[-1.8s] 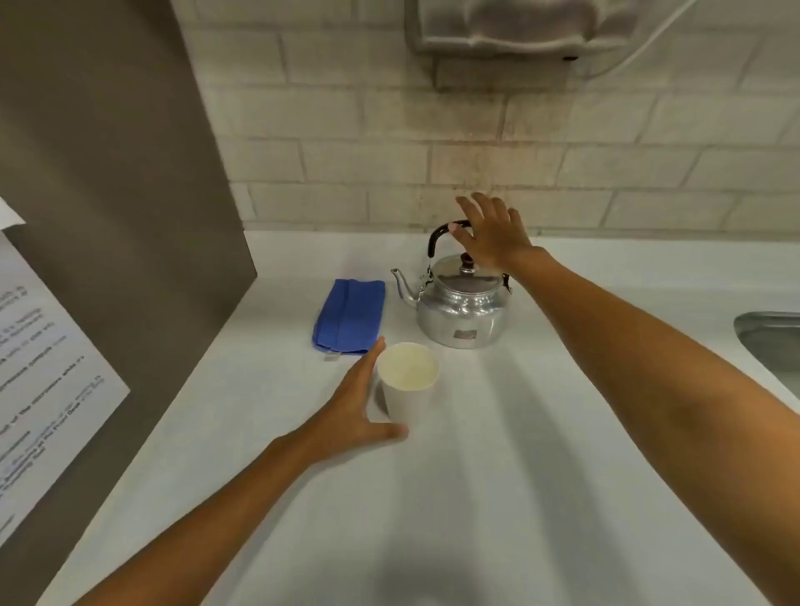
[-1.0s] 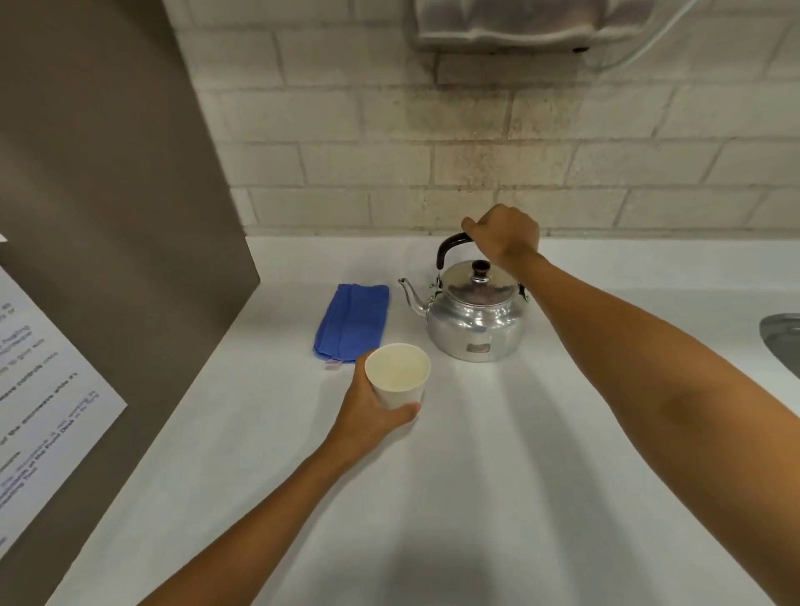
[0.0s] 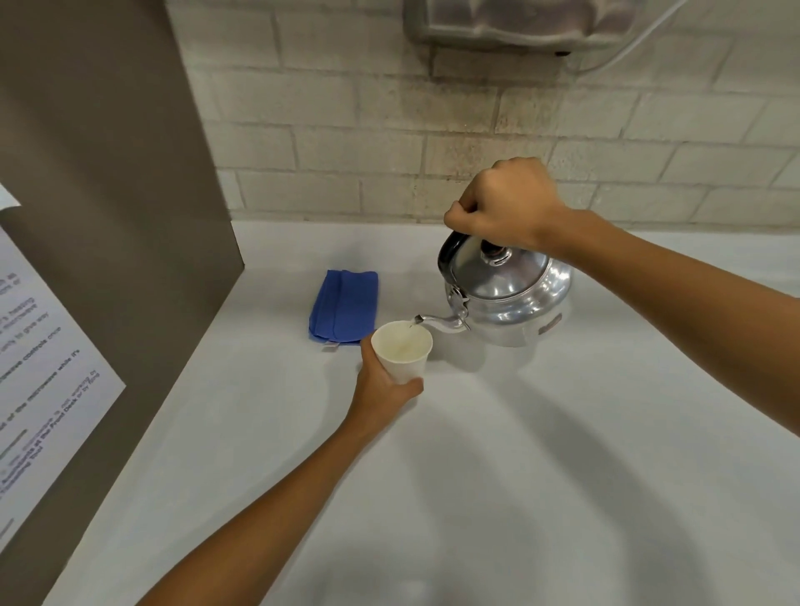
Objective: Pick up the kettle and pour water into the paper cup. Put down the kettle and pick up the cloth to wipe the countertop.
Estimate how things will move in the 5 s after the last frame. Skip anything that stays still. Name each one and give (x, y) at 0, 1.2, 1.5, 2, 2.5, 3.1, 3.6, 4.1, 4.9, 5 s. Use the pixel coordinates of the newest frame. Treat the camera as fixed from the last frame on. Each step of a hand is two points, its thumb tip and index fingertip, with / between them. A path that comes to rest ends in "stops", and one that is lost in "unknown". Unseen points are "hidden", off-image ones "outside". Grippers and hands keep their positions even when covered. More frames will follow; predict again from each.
silver kettle with black handle: (510, 287) (506, 263) (514, 263) (520, 258) (523, 258) (517, 265) (503, 295) (473, 278) (465, 285) (465, 285)
left hand: (425, 381)/(387, 332) (424, 381)/(386, 334) (424, 380)/(387, 333) (424, 380)/(387, 333) (424, 381)/(387, 333) (425, 380)/(387, 332) (426, 381)/(387, 332) (425, 383)/(391, 334) (420, 391)/(387, 332) (390, 403)/(364, 328)
right hand: (463, 204)/(499, 216) (443, 197)/(477, 205) (449, 197)/(483, 204) (450, 191)/(486, 198) (450, 190)/(486, 195) (450, 195)/(485, 202) (472, 205)/(509, 221) (478, 194)/(494, 213) (469, 188)/(475, 195) (485, 213)/(503, 203)

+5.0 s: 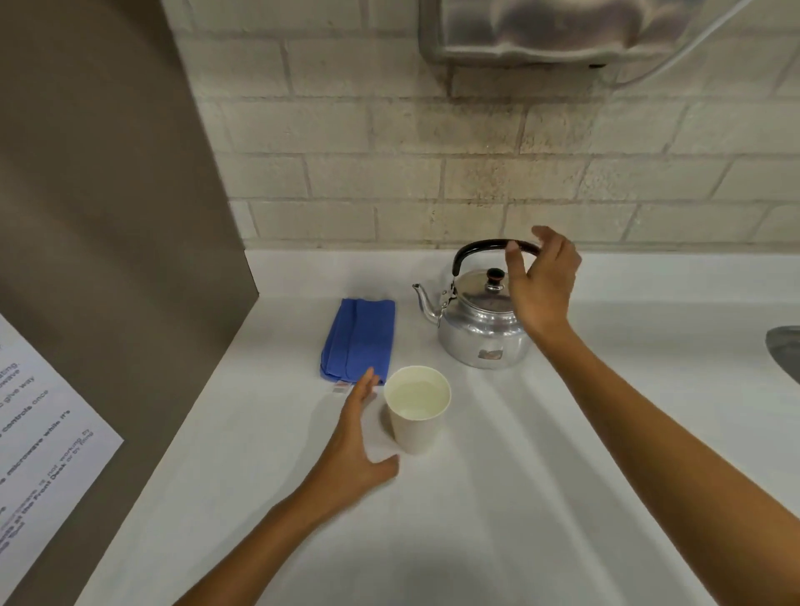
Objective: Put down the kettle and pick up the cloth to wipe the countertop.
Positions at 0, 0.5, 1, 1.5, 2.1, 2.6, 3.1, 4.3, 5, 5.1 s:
folded blue cloth: (359, 340) (361, 341) (371, 388) (349, 411) (302, 449) (288, 504) (351, 554) (551, 468) (509, 430) (523, 424)
left hand: (404, 458)/(376, 373) (381, 324)/(364, 299) (406, 394)/(419, 350) (391, 409)/(407, 374) (333, 422)/(333, 388) (320, 468)/(301, 430) (385, 514)/(359, 465) (346, 467)/(330, 426) stops
right hand: (510, 245)/(531, 232) (479, 414)/(510, 381) (478, 415)/(507, 381) (478, 415)/(506, 382) (478, 416)/(506, 384) (479, 417)/(505, 385) (478, 417)/(504, 385) (523, 443)/(539, 407) (488, 415)/(484, 382) (499, 407)/(500, 374)

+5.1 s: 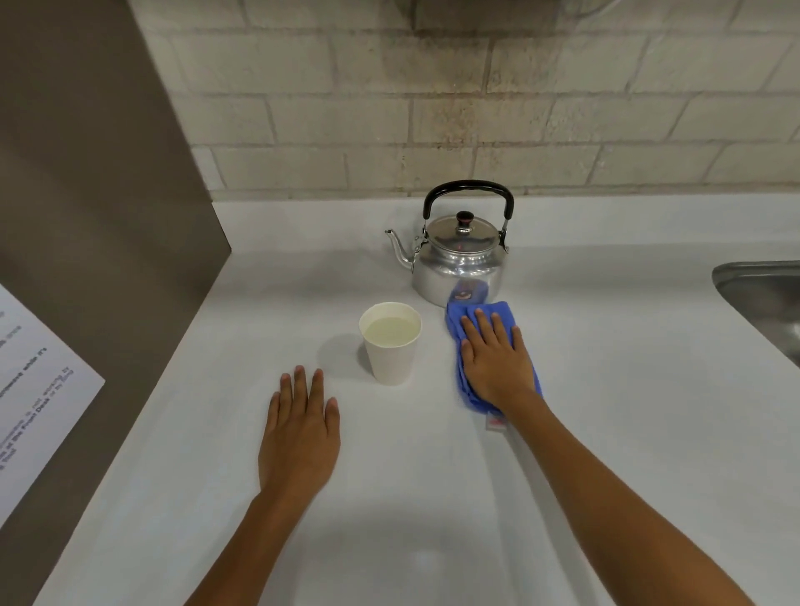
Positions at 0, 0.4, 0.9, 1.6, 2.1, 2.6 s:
folded blue cloth: (491, 356) (537, 424) (408, 498) (286, 458) (306, 396) (316, 300)
left hand: (329, 397)/(310, 362) (330, 397)/(310, 361) (326, 397)/(300, 364) (305, 426)/(284, 392) (328, 379)/(314, 339) (335, 288)/(329, 265)
right hand: (469, 341)/(471, 312) (521, 403)/(518, 364) (393, 443)/(398, 397) (446, 351)/(453, 323) (445, 351)/(453, 319) (444, 349)/(454, 317)

